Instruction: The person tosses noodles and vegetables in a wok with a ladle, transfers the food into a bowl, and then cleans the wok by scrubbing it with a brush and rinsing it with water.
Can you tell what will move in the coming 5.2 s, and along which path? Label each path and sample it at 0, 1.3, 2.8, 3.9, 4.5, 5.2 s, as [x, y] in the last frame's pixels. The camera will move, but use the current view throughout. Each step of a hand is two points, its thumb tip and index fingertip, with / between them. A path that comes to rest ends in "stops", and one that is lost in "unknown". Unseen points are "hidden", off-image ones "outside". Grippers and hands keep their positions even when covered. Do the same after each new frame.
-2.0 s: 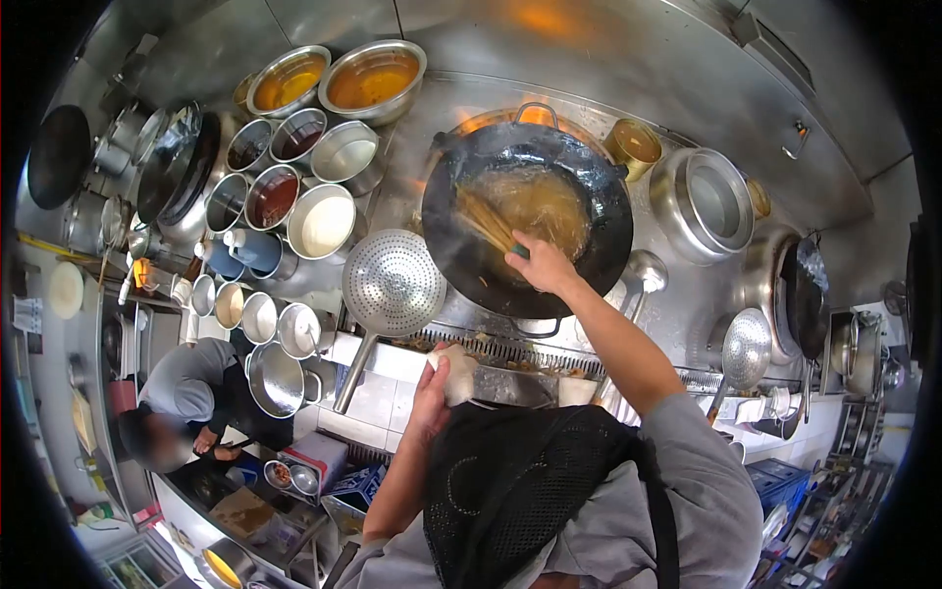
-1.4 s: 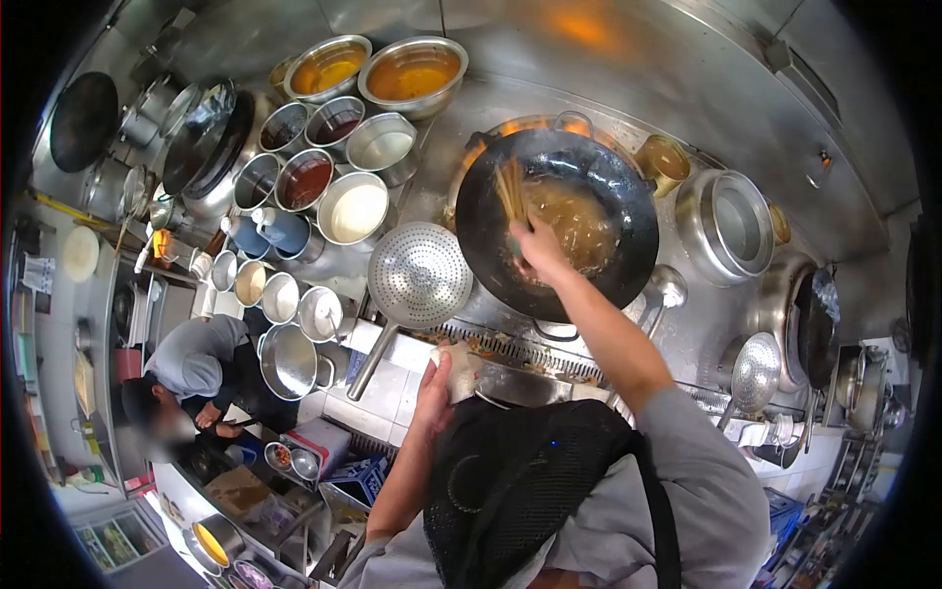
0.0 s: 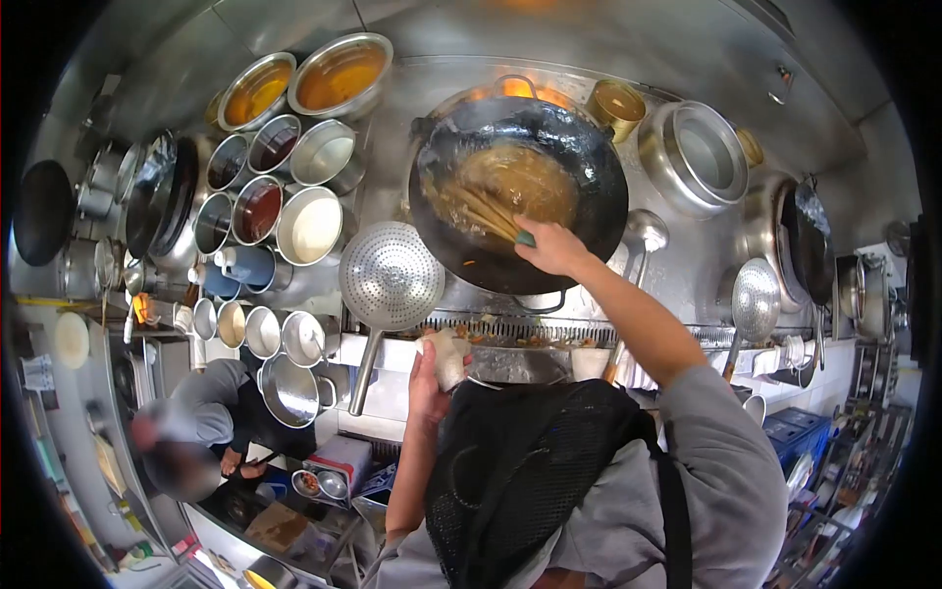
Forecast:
bamboo wok brush: [489, 215] [485, 217] [582, 227] [507, 218] [506, 207] [475, 202]
off-white folded cloth: [447, 358] [463, 357] [500, 325] [511, 301] stops
left hand: [423, 339]/[436, 327] [433, 337]/[462, 330] [480, 302]/[507, 301] [516, 292]/[518, 284] stops
right hand: [523, 244]/[522, 213] [515, 246]/[511, 216] [609, 230]/[596, 207] [530, 243]/[530, 214] [529, 230]/[530, 201] [499, 230]/[500, 203]

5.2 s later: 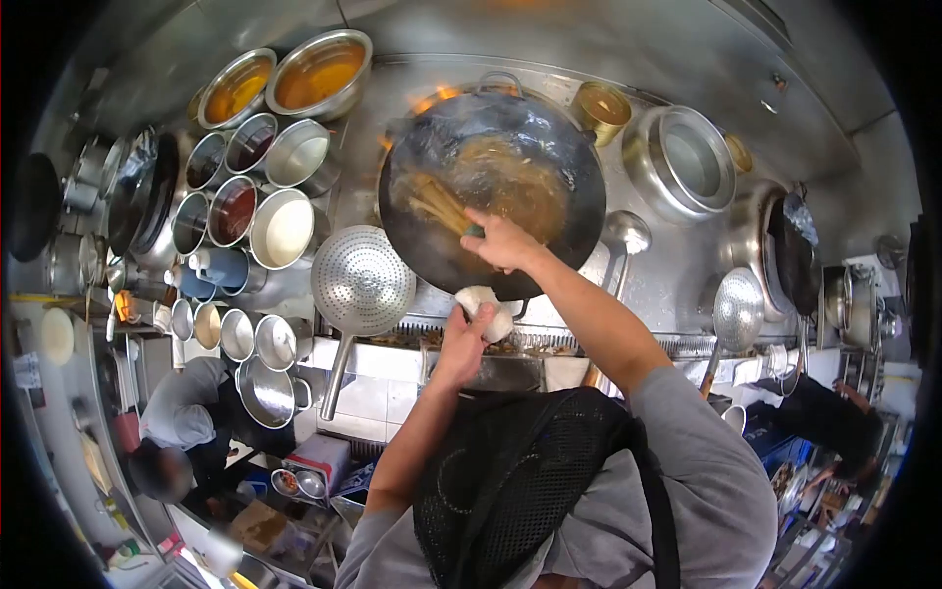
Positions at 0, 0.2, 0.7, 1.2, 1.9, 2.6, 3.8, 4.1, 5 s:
black wok: [492, 196] [494, 195] [495, 195] [495, 195] [539, 169] [504, 165] [491, 189] stops
bamboo wok brush: [446, 208] [488, 273] [611, 274] [616, 332] [598, 235] [603, 263] [578, 349] stops
off-white folded cloth: [484, 311] [485, 310] [482, 307] [483, 319] [498, 327] [476, 310] [400, 368] [402, 360] [397, 360]
steel ladle with wooden handle: [618, 277] [618, 277] [618, 277] [618, 277] [618, 277] [618, 277] [618, 277] [616, 290] [710, 243]
left hand: [488, 302]/[487, 292] [486, 301]/[485, 291] [493, 293]/[494, 286] [492, 310]/[488, 296] [511, 322]/[489, 293] [491, 306]/[475, 288] [404, 366]/[390, 346] [403, 365]/[381, 338] [617, 317]/[628, 293]
right hand: [470, 238]/[473, 209] [526, 294]/[518, 258] [603, 323]/[625, 299] [610, 377]/[630, 352] [621, 273]/[601, 246] [610, 309]/[618, 277] [577, 355]/[601, 340] [603, 329]/[625, 309] [701, 275]/[710, 266]

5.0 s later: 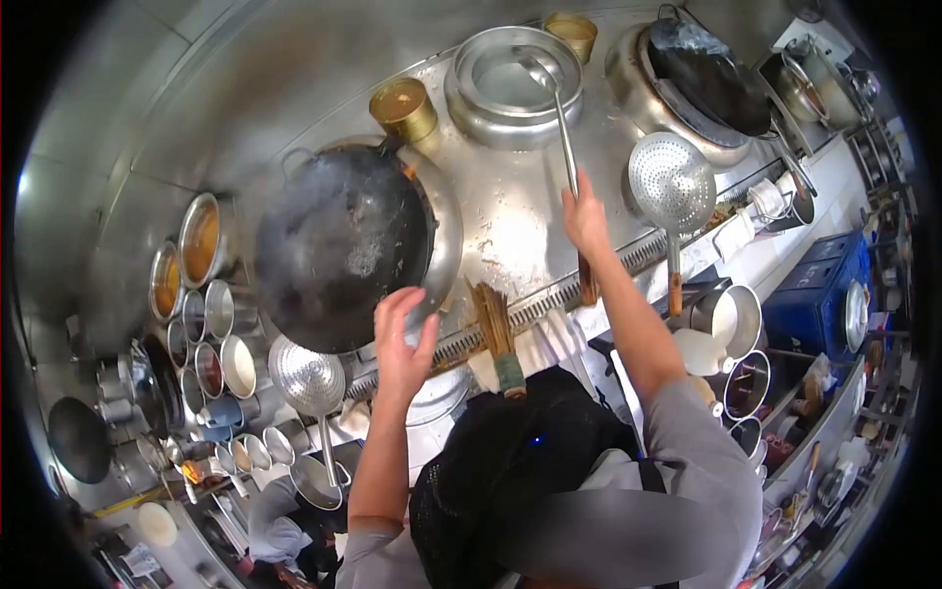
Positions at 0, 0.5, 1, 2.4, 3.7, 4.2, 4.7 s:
steel ladle with wooden handle: [565, 144] [540, 131] [517, 106] [555, 112] [463, 221] [517, 189] [564, 106]
large perforated skimmer with steel handle: [308, 374] [308, 374] [308, 374] [308, 374] [308, 374] [321, 365] [305, 396]
left hand: [431, 316]/[421, 290] [522, 131]/[496, 114] [528, 78]/[516, 76] [384, 309]/[372, 294] [322, 321]/[320, 314] [340, 448]/[324, 445] [356, 472]/[354, 475]
right hand: [566, 188]/[578, 169] [543, 155]/[540, 153] [527, 142]/[531, 141] [549, 114]/[546, 115] [492, 274]/[489, 239] [520, 221]/[527, 193] [558, 119]/[568, 104]

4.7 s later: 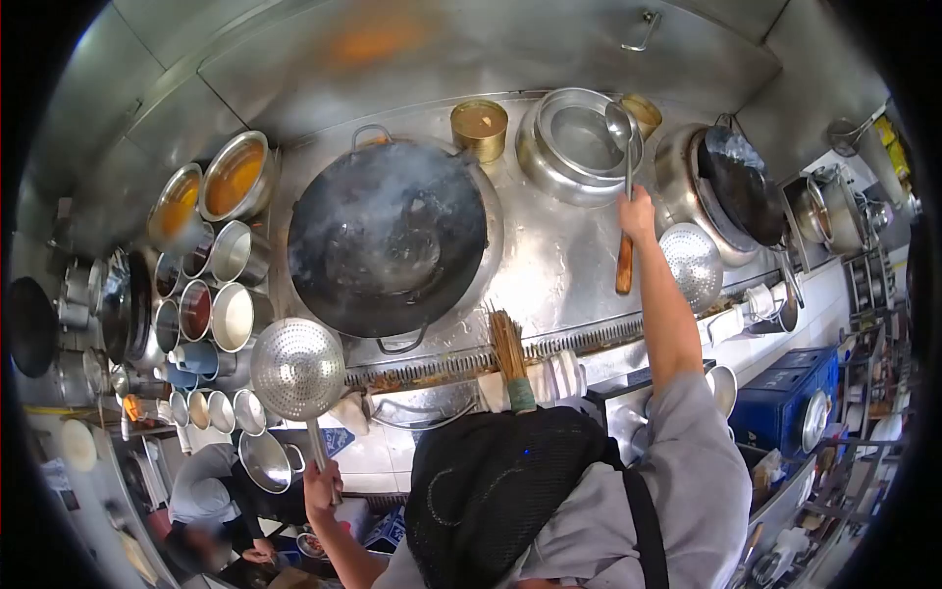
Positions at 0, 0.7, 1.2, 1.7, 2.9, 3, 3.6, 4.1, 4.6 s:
bamboo wok brush: [511, 359] [511, 359] [511, 359] [511, 359] [510, 354] [524, 356] [549, 334] [550, 334] [530, 290]
off-white folded cloth: [349, 412] [349, 412] [349, 412] [349, 412] [349, 412] [349, 412] [359, 404] [338, 394] [386, 353]
steel ladle with wooden handle: [629, 180] [609, 196] [494, 248] [480, 291] [563, 298] stops
large perforated skimmer with steel handle: [297, 370] [379, 265] [402, 231] [338, 197] [301, 358] [304, 353] stops
left hand: [334, 461]/[331, 464] [393, 377]/[390, 377] [420, 331]/[411, 330] [361, 323]/[334, 309] [331, 444]/[323, 435] [320, 439]/[306, 430] [363, 406]/[348, 396] [333, 384]/[342, 369] [362, 341]/[389, 335]
right hand: [622, 189]/[632, 179] [612, 190]/[610, 197] [500, 277]/[500, 252] [494, 317]/[486, 288] [502, 376]/[518, 341] [516, 360]/[530, 334] [541, 357]/[571, 327] [541, 378]/[570, 346] [532, 338]/[551, 304]

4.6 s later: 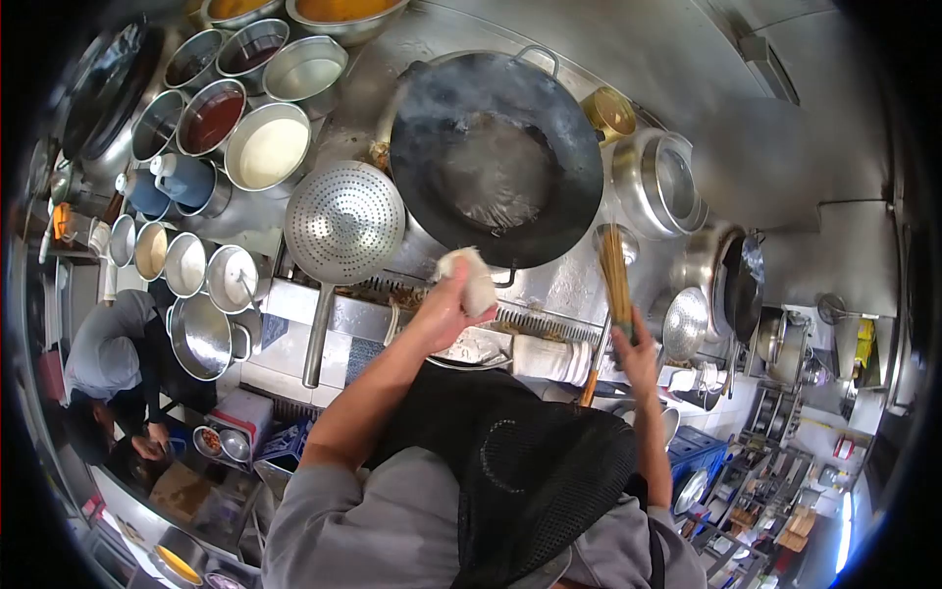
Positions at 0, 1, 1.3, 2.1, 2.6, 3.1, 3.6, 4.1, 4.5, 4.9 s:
bamboo wok brush: [617, 286] [489, 210] [557, 230] [536, 238] [533, 234] [515, 235] [499, 190] [481, 151] [594, 196] [499, 151]
left hand: [459, 256]/[474, 260] [479, 262]/[475, 251] [482, 259]/[476, 248] [476, 263]/[472, 246] [478, 262]/[474, 243] [482, 263]/[471, 241] [483, 262]/[477, 250] stops
right hand: [609, 328]/[627, 306] [538, 239]/[527, 208] [591, 242]/[573, 213] [585, 254]/[563, 218] [581, 250]/[559, 216] [554, 258]/[544, 223] [523, 224]/[535, 188] [491, 192]/[509, 162] [609, 236]/[611, 197] [502, 189]/[523, 161]

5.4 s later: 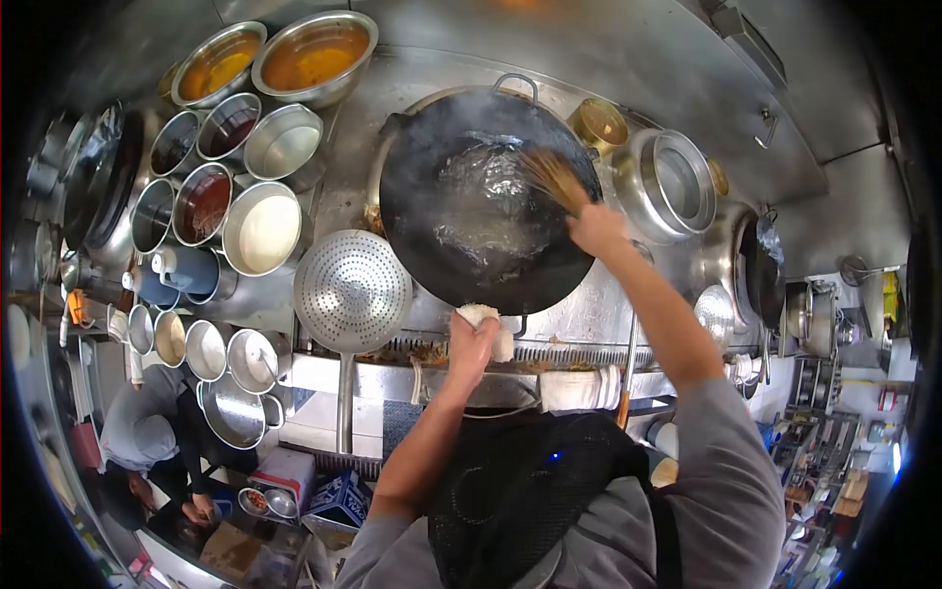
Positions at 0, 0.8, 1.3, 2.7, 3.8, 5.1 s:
bamboo wok brush: [558, 184] [512, 187] [569, 181] [591, 238] [600, 197] [485, 163]
right hand: [567, 221]/[577, 187] [516, 224]/[534, 193] [584, 227]/[592, 188] [606, 259]/[612, 221] [607, 235]/[620, 200] [492, 201]/[510, 175]

